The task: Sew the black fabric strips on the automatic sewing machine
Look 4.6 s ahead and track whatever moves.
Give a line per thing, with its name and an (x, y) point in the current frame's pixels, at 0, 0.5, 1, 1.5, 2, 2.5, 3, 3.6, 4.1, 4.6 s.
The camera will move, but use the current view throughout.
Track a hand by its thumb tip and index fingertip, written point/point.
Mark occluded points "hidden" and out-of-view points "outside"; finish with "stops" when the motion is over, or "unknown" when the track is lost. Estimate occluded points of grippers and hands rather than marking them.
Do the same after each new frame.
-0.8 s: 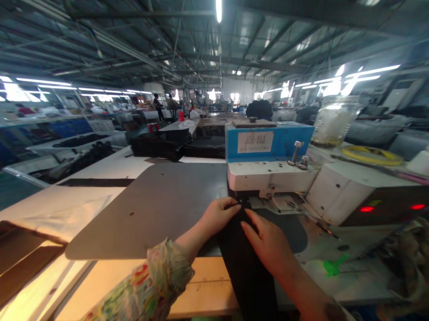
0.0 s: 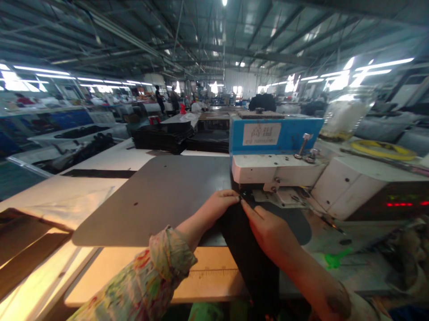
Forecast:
black fabric strip: (255, 267) (256, 272) (260, 263) (261, 261) (262, 258) (262, 255) (261, 251) (260, 249) (257, 243) (256, 237)
left hand: (241, 200)/(242, 202) (240, 201)/(243, 206) (238, 204)/(241, 203) (240, 205)/(240, 201) (241, 205)/(239, 201) (243, 206)/(239, 202) (244, 206)/(239, 203) (245, 212)/(243, 202) stops
right hand: (253, 219)/(240, 202) (253, 219)/(241, 203) (249, 202)/(242, 198) (249, 200)/(243, 196) stops

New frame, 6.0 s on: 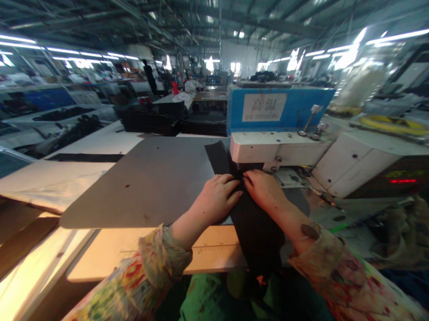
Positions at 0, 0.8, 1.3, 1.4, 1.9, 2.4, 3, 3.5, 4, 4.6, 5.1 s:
black fabric strip: (246, 203) (243, 193) (242, 186) (241, 184) (236, 177) (225, 165) (218, 157) (215, 151) (206, 149) (236, 224) (249, 259)
right hand: (246, 178)/(243, 177) (246, 178)/(243, 177) (246, 178)/(243, 177) (246, 178)/(243, 177) (245, 178)/(243, 178) (246, 177)/(244, 179) (245, 176)/(245, 180) (245, 176)/(245, 179) (251, 197)/(244, 196) (249, 238)/(232, 239) unknown

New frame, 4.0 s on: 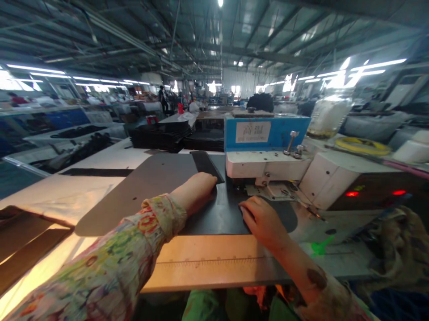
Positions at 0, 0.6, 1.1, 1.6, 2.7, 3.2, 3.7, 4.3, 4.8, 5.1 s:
black fabric strip: (205, 165) (229, 232) (241, 267) (254, 306) outside outside outside outside outside outside
squeeze bottle with green nozzle: (312, 252) (312, 252) (312, 252) (312, 252) (312, 252) (312, 252) (311, 253) (286, 275) (284, 272) (285, 267)
right hand: (244, 209)/(238, 208) (240, 244)/(226, 247) unknown

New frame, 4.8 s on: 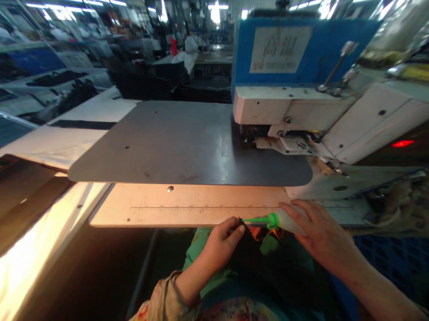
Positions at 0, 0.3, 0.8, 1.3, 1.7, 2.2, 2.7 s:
black fabric strip: (261, 260) (262, 261) (263, 260) (271, 264) (262, 273) (265, 285) (266, 277)
squeeze bottle with green nozzle: (287, 220) (290, 216) (288, 221) (304, 211) (310, 210) stops
left hand: (246, 227)/(239, 237) (246, 228)/(241, 239) (246, 228)/(240, 238) (250, 231)/(251, 234) (254, 239)/(260, 236) (253, 247)/(254, 256) (249, 244)/(255, 248)
right hand: (299, 226)/(281, 206) (307, 221)/(280, 202) (300, 227)/(281, 208) (306, 222)/(309, 216) (262, 239)/(255, 228) (259, 241)/(253, 245) (257, 233)/(250, 234)

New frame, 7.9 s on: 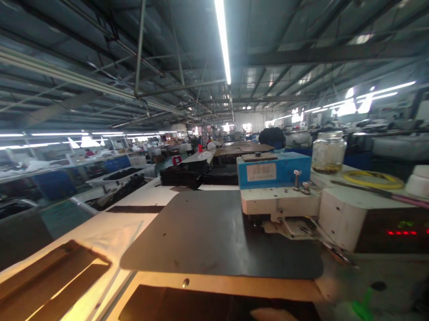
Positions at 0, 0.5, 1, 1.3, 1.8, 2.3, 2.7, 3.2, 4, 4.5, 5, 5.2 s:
black fabric strip: hidden hidden (264, 283) (280, 299) (278, 302) (273, 301) (274, 306) (279, 298) (282, 296) (280, 290) (279, 285) (278, 281)

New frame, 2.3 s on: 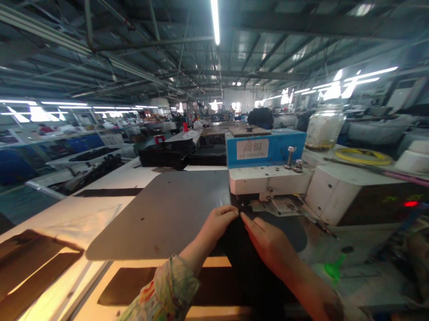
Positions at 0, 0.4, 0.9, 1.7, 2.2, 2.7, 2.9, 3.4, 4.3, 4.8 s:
black fabric strip: (258, 278) (259, 281) (263, 271) (266, 269) (264, 264) (264, 260) (262, 256) (259, 249) (252, 237) (248, 230)
right hand: (251, 230)/(239, 215) (253, 230)/(239, 217) (246, 210)/(240, 208) (245, 207)/(241, 206) (245, 207)/(244, 209) stops

